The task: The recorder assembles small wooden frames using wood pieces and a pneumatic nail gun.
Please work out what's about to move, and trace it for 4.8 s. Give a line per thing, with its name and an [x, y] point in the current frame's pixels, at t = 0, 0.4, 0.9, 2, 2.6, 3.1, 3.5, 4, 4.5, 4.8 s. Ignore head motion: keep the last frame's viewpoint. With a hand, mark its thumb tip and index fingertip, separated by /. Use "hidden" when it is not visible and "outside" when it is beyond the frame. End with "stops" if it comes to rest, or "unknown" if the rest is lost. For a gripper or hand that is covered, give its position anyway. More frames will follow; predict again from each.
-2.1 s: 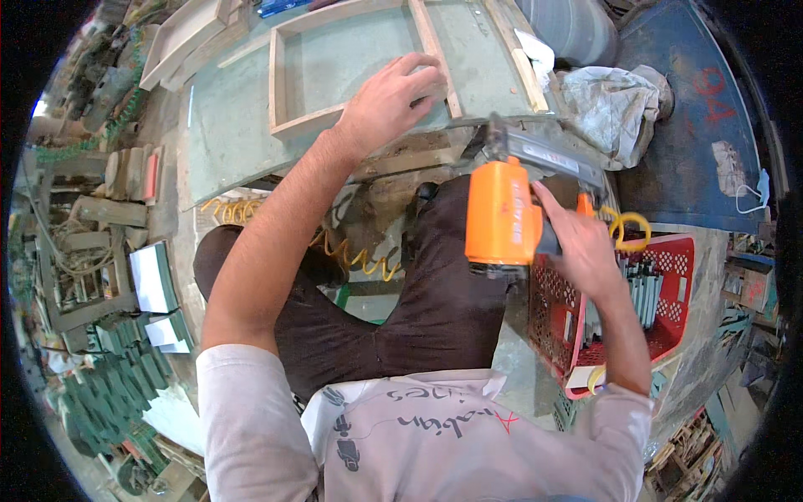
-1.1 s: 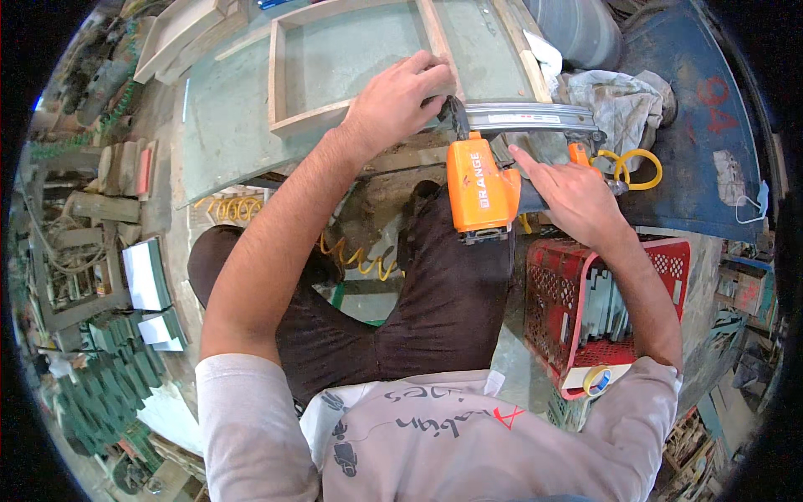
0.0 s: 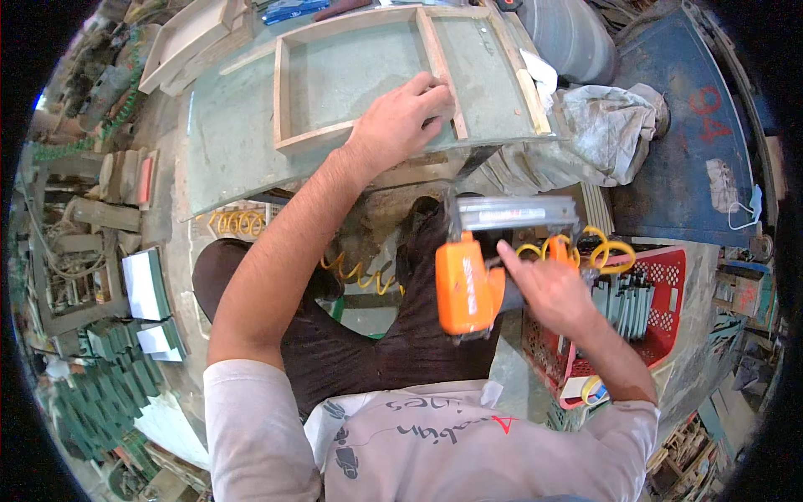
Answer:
orange pneumatic nail gun: [489, 270] [467, 321] [468, 327] [482, 309] [497, 197] [498, 190] [498, 191] [496, 190] [496, 191] [495, 197]
right hand: [526, 285]/[504, 244] [495, 346]/[473, 309] [491, 366]/[479, 306] [517, 325]/[491, 288] [543, 232]/[510, 179] [540, 223]/[511, 167] [540, 223]/[511, 166] [540, 222]/[510, 167] [534, 226]/[513, 172] [538, 229]/[512, 176]

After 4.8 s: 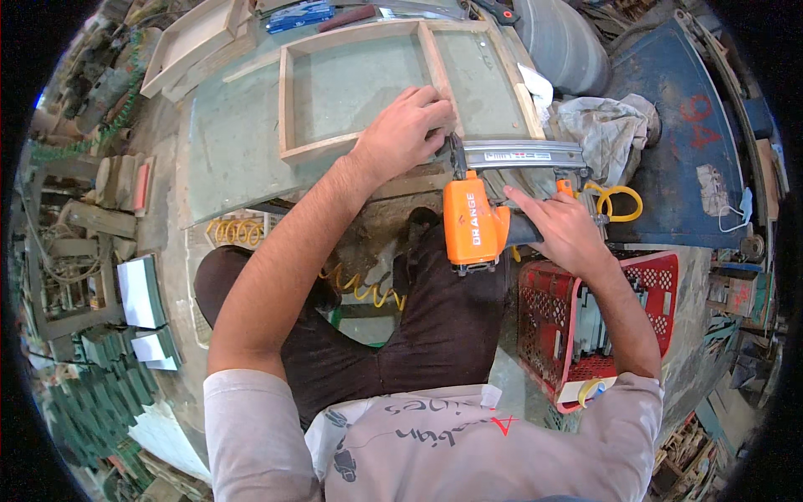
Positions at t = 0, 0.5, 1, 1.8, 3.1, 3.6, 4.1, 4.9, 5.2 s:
right hand: [535, 237]/[510, 187] [537, 242]/[509, 185] [540, 234]/[510, 180] [541, 238]/[511, 176] [531, 241]/[502, 190] [538, 238]/[508, 187] [548, 231]/[511, 176] stops

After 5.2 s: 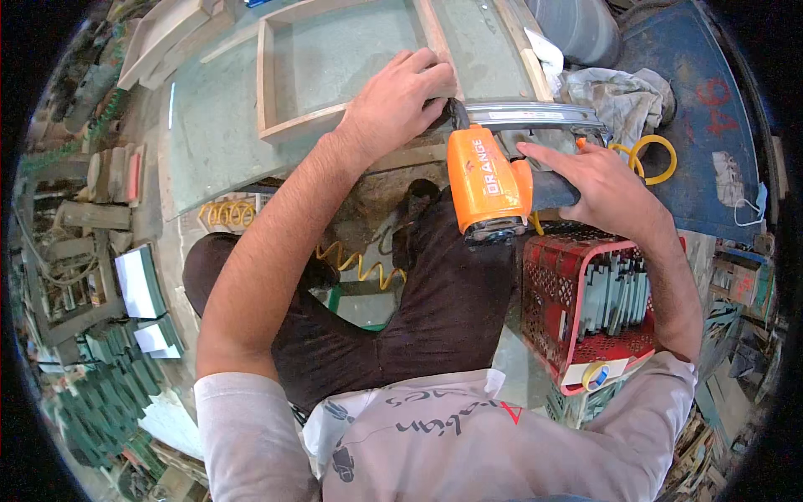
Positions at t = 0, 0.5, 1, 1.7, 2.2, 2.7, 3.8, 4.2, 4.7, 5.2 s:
orange pneumatic nail gun: [507, 171] [505, 177] [480, 249] [423, 245] [432, 260] [448, 268] [423, 270] stops
rectangular wooden frame: [346, 60] [348, 60] [345, 57] [343, 54] [334, 55] [331, 55] [350, 48] [351, 50] [339, 49] [341, 51]
left hand: [436, 102]/[447, 79] [434, 99]/[443, 81] [418, 97]/[441, 62] [289, 142]/[277, 113] [297, 143]/[288, 130] [299, 144]/[284, 137] [297, 149]/[282, 143] [298, 147]/[286, 141] [298, 147]/[287, 141] [297, 146]/[284, 120]
right hand: [561, 213]/[523, 148] [559, 216]/[524, 156] [528, 284]/[497, 225] [479, 268]/[437, 216] [489, 288]/[444, 237] [498, 321]/[472, 254] [296, 124]/[315, 121] [292, 125]/[311, 122] [300, 123]/[311, 121] [302, 117]/[314, 112]

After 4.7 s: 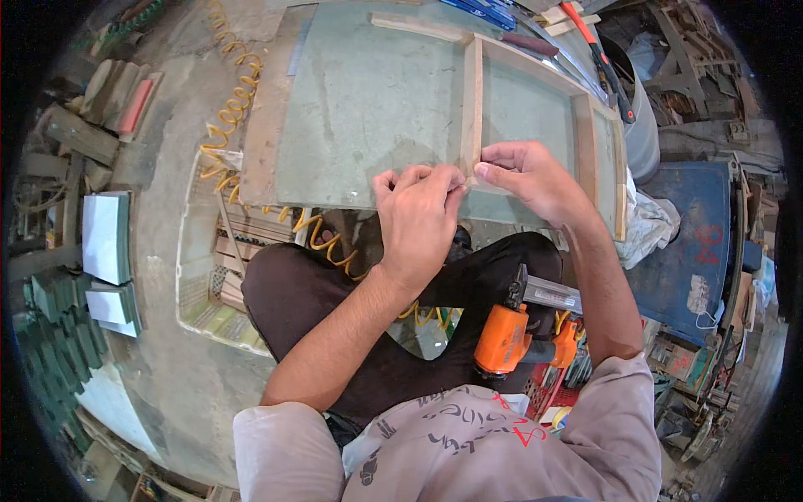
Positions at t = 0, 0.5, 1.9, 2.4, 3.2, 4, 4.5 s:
orange pneumatic nail gun: [519, 330] [519, 330] [505, 297] [488, 275] [488, 271] [489, 272] [494, 293]
left hand: [459, 191]/[456, 181] [457, 189]/[467, 161] [452, 178]/[471, 163] [443, 173]/[472, 164] [439, 174]/[472, 165] [451, 181]/[471, 163] [442, 177]/[471, 164]
right hand: [476, 171]/[469, 168] [477, 166]/[477, 161] [525, 336]/[523, 281] [517, 318]/[503, 253] [519, 318]/[504, 251] [519, 316]/[508, 250] [521, 328]/[512, 269]

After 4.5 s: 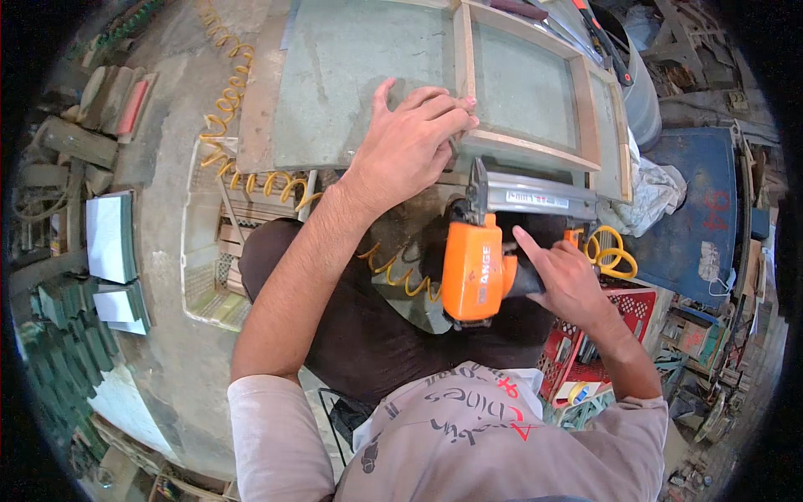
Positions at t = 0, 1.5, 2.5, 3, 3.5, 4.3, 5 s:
orange pneumatic nail gun: [501, 256] [528, 315] stops
rectangular wooden frame: [528, 85] [497, 89] [508, 82] [610, 147] [607, 153] [498, 92] [498, 92]
left hand: [439, 138]/[467, 123] [494, 26]/[498, 20] [535, 233]/[507, 175] [520, 243]/[522, 226] [509, 242]/[503, 211] [537, 181]/[523, 164] [524, 171]/[520, 162]
right hand: [531, 294]/[518, 228] [523, 173]/[511, 160] [567, 46]/[552, 27] [668, 89]/[682, 65] [686, 105]/[709, 85] [518, 36]/[505, 25] [518, 37]/[506, 20]

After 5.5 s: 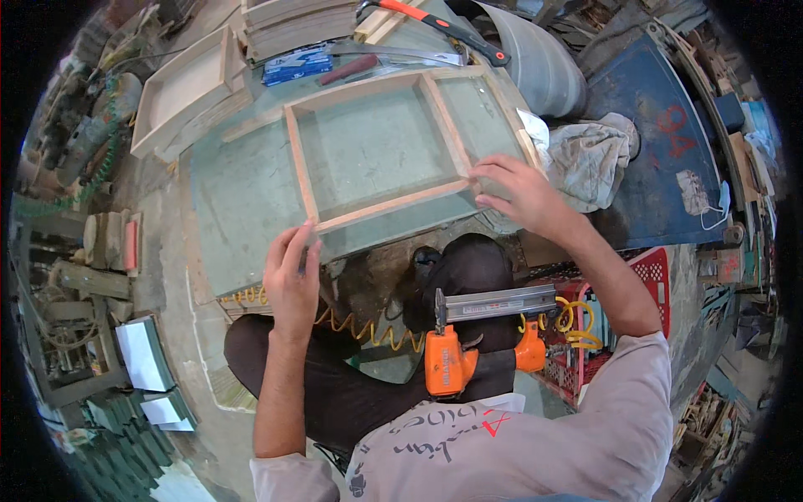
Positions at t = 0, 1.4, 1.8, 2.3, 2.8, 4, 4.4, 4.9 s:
rectangular wooden frame: [374, 148] [375, 142] [388, 143] stops
left hand: [317, 246]/[306, 222] [393, 80]/[387, 72] [452, 206]/[441, 184] [450, 195]/[443, 188] [448, 194]/[442, 188] [452, 191]/[450, 174] [453, 189]/[450, 177] [422, 102]/[424, 85]
right hand: [480, 198]/[474, 175] [470, 192]/[464, 166] [472, 198]/[475, 178] [469, 192]/[467, 183] [466, 194]/[467, 189] [481, 203]/[478, 183] [472, 203]/[470, 177] [464, 191]/[464, 183]

